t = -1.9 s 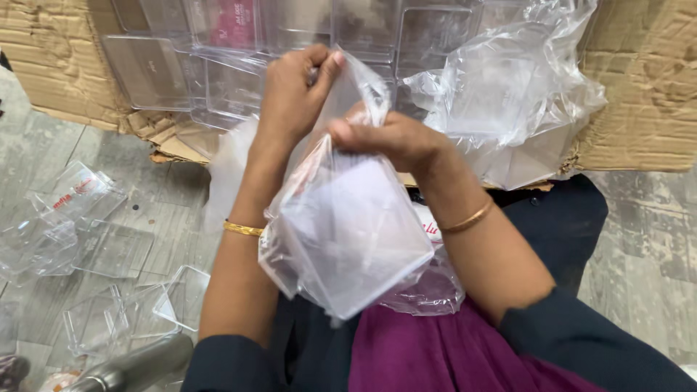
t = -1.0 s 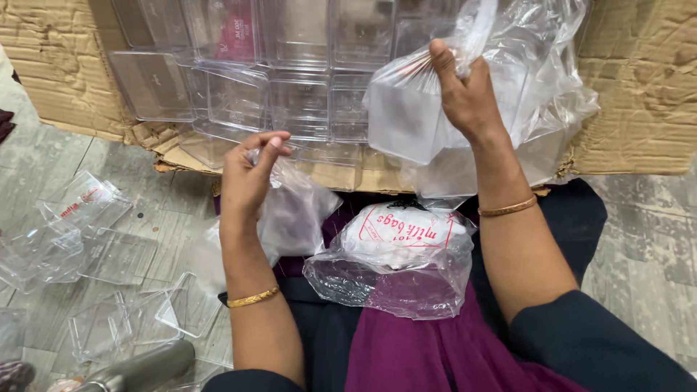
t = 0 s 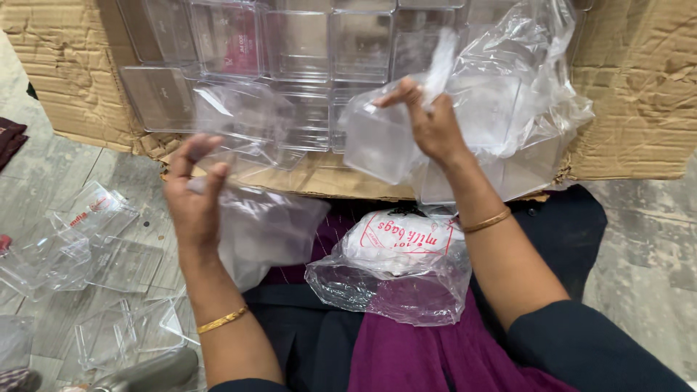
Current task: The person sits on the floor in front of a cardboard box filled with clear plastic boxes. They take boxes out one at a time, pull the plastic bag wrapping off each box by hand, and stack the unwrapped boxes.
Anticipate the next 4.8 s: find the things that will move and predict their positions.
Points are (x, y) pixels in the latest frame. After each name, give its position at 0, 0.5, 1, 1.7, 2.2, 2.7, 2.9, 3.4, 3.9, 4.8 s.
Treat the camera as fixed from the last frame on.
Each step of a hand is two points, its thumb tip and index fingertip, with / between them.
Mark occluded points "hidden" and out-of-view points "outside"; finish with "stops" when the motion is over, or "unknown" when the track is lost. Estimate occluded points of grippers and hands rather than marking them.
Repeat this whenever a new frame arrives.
clear box wrapped in a plastic bag: (381, 136) (374, 160) stops
empty clear plastic bag: (261, 229) (233, 231) (228, 239) (240, 234) (279, 229) (284, 231) (284, 230) (283, 232) (281, 238) (299, 222)
clear plastic box: (245, 131) (174, 140) (142, 163) (185, 143) (297, 134) (304, 136) (305, 135) (307, 130) (286, 124) (290, 97)
left hand: (229, 165)/(207, 137) (147, 187)/(157, 166) (119, 214)/(151, 187) (152, 187)/(178, 169) (259, 153)/(267, 156) (266, 156)/(271, 158) (266, 156)/(273, 158) (267, 157)/(273, 160) (256, 173)/(251, 161) (282, 172)/(276, 162)
right hand: (406, 86)/(383, 106) (389, 103)/(406, 63) (274, 203)/(250, 138) (333, 161)/(329, 130) (393, 125)/(375, 108) (367, 163)/(363, 140) (368, 163)/(364, 139) (355, 150)/(354, 125) (319, 135)/(316, 98) (211, 308)/(190, 296)

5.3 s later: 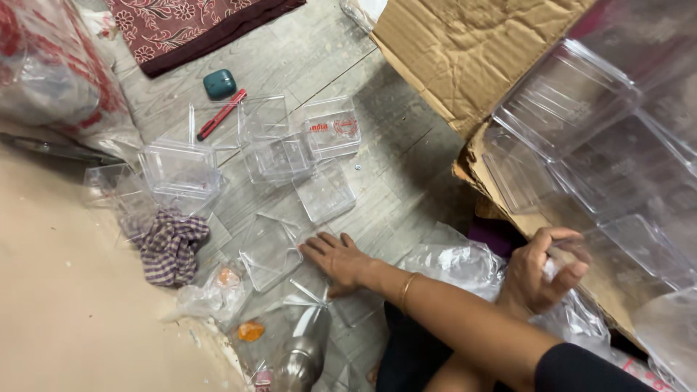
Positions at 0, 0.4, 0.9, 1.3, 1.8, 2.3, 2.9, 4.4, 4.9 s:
empty clear plastic bag: (490, 278) (500, 278) (489, 275) (531, 309) (584, 356) (554, 372) (571, 378) outside outside
clear plastic box: (343, 294) (355, 292) (602, 226) (622, 319) outside outside outside outside outside
left hand: (584, 266)/(568, 242) (581, 259)/(567, 233) (539, 222)/(541, 202) (552, 210)/(541, 180) (659, 269)/(614, 218) outside/(678, 274) (669, 308)/(626, 294) outside outside
right hand: (332, 299)/(301, 246) (334, 293)/(331, 265) (590, 237)/(594, 198) (634, 333)/(641, 307) outside outside outside outside outside

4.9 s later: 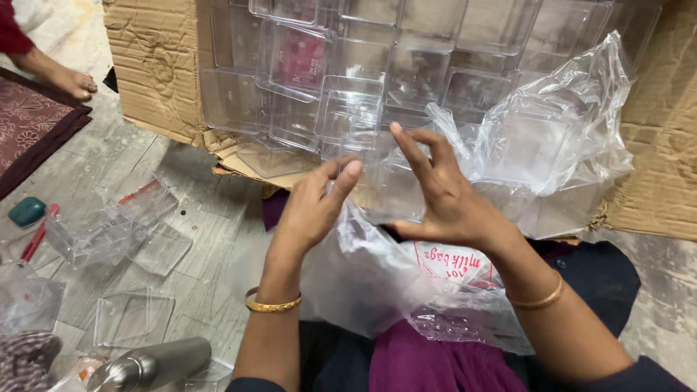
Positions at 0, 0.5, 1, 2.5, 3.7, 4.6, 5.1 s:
empty clear plastic bag: (354, 272) (340, 280) (339, 262) (322, 249) (324, 249) (342, 260) (350, 254)
clear plastic box: (351, 111) (351, 111) (351, 111) (331, 120) (393, 157) (396, 159) (391, 156)
clear plastic box: (381, 180) (395, 182) (439, 79) (419, 94) stops
left hand: (363, 166)/(356, 148) (382, 211)/(347, 164) (369, 169)/(320, 118) (351, 138)/(277, 95) (406, 212)/(383, 112) (341, 130)/(377, 138) (354, 125)/(385, 135)
right hand: (384, 235)/(393, 129) (422, 167)/(401, 120) (499, 47)/(493, 43) (374, 254)/(350, 229) (425, 194)/(425, 135) (414, 204)/(465, 96) (400, 221)/(432, 97)

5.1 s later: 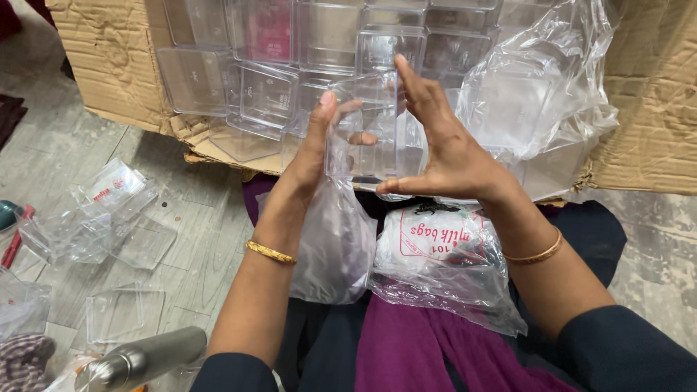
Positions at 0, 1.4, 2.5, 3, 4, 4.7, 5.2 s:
empty clear plastic bag: (332, 234) (359, 249) (369, 250) (357, 255) (301, 241) (303, 250) (347, 220)
clear plastic box: (365, 128) (395, 141) (398, 159) (395, 158) (399, 5) stops
clear plastic box: hidden (303, 157) (303, 157) (303, 157) (303, 157) (307, 162) (368, 93)
left hand: (322, 98)/(361, 107) (412, 178)/(382, 85) (321, 121)/(362, 113) (337, 151)/(360, 123) (285, 153)/(290, 118) (316, 163)/(279, 130) (335, 86)/(342, 90)
right hand: (379, 196)/(401, 60) (399, 204)/(417, 90) (400, 206)/(427, 125) (408, 198)/(416, 126) outside (374, 210)/(365, 195) (393, 130)/(410, 80)

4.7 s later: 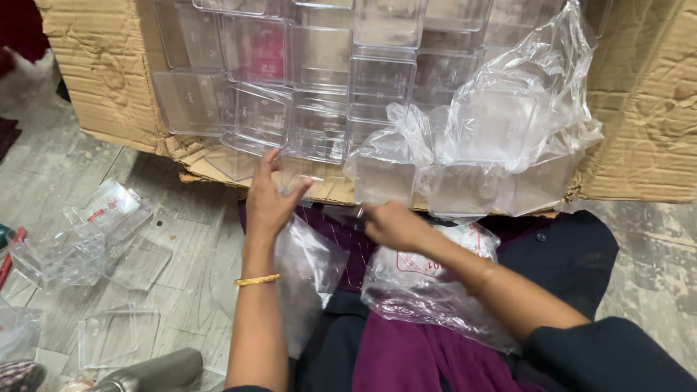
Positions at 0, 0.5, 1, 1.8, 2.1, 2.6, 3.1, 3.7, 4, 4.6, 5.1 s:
empty clear plastic bag: (300, 267) (343, 237) (351, 263) (354, 276) (355, 279) (356, 273) (360, 274) (355, 273) (351, 273) (337, 270) (273, 228)
clear plastic box: (303, 180) (359, 115) (392, 161) (407, 193) (416, 198) (419, 172) (433, 196) (456, 212) (424, 165) (397, 160) (366, 141)
left hand: (311, 180)/(274, 148) (328, 107)/(335, 109) (350, 133)/(369, 128) (378, 157)/(402, 170) (380, 164)/(397, 177) (414, 169)/(366, 150) (426, 175)/(415, 146) (426, 193)/(441, 150) (400, 158)/(371, 131) (381, 156)/(364, 155) (230, 119)/(231, 117)
right hand: (370, 224)/(361, 209) (386, 148)/(402, 100) (409, 206)/(438, 116) (422, 252)/(440, 148) (419, 258)/(438, 151) (414, 216)/(433, 123) (449, 177)/(421, 149) (494, 154)/(440, 140) (485, 127)/(447, 110) (456, 124)/(420, 127) (405, 109)/(372, 112)

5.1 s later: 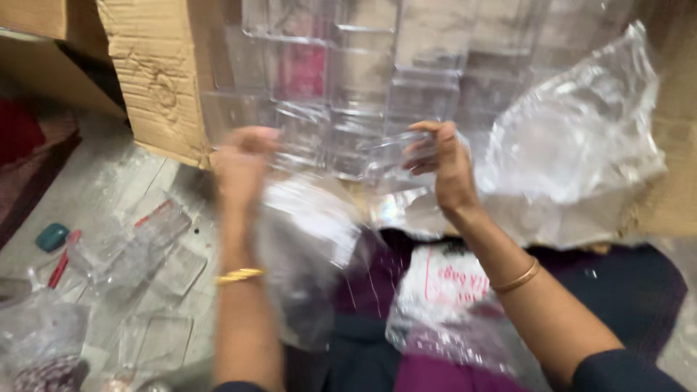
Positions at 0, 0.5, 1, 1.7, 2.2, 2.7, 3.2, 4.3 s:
empty clear plastic bag: (305, 245) (254, 199) (222, 149) (219, 208) (250, 246) (229, 247) (326, 254) (374, 250)
clear plastic box: (403, 163) hidden hidden hidden (252, 164) (252, 164) (383, 139) (438, 145)
black head strap with phone mount: hidden (133, 70) (146, 76) (167, 150) (198, 183) (200, 199) stops
left hand: (270, 137)/(271, 135) (238, 143)/(240, 133) (185, 98)/(157, 82) (183, 173)/(178, 168) (208, 219)/(203, 212) (191, 187)/(193, 184) (351, 156)/(349, 141) (383, 135)/(399, 135)
right hand: (447, 134)/(409, 133) (187, 152)/(206, 131) (206, 164)/(230, 131) (205, 162)/(231, 139) (205, 163)/(228, 135) (178, 147)/(192, 117) (417, 79)/(404, 90) (422, 192)/(422, 182)

